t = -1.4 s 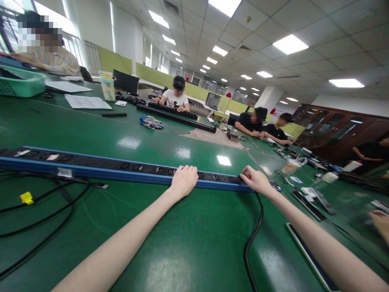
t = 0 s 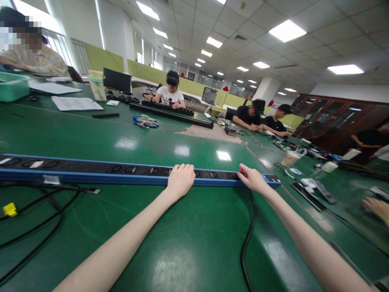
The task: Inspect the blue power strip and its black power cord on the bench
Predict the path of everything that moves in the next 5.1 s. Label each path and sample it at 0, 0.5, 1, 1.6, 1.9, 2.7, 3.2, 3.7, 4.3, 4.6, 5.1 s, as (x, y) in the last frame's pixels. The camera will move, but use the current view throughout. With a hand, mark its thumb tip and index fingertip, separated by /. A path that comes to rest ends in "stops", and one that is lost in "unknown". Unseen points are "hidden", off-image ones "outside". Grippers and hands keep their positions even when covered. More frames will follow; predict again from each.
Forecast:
black power cord with plug: (253, 222) (252, 224) (255, 227) (256, 226) (259, 223) (277, 227) stops
right hand: (239, 174)/(241, 174) (240, 174)/(241, 174) (239, 173)/(241, 175) (239, 172)/(245, 176) (248, 169)/(252, 173) (262, 173)/(268, 175) (259, 175)/(264, 176) stops

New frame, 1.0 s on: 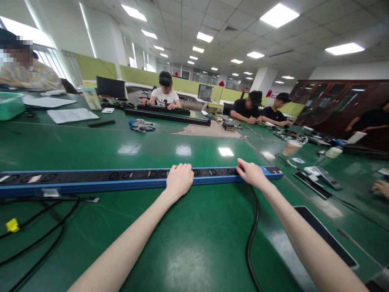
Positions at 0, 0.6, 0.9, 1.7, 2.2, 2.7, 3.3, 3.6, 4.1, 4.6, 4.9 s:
black power cord with plug: (257, 221) (258, 220) (260, 216) (280, 218) (280, 217) (281, 218) (281, 217) (281, 217) (281, 216) (281, 217) (278, 210)
right hand: (237, 168)/(240, 169) (237, 167)/(243, 171) (245, 163)/(250, 167) (261, 166)/(267, 167) (258, 168)/(264, 169) (258, 168)/(263, 168) (257, 168)/(262, 169) (258, 168)/(263, 169) (258, 167)/(264, 168) (258, 168)/(263, 169) (266, 158)/(271, 162)

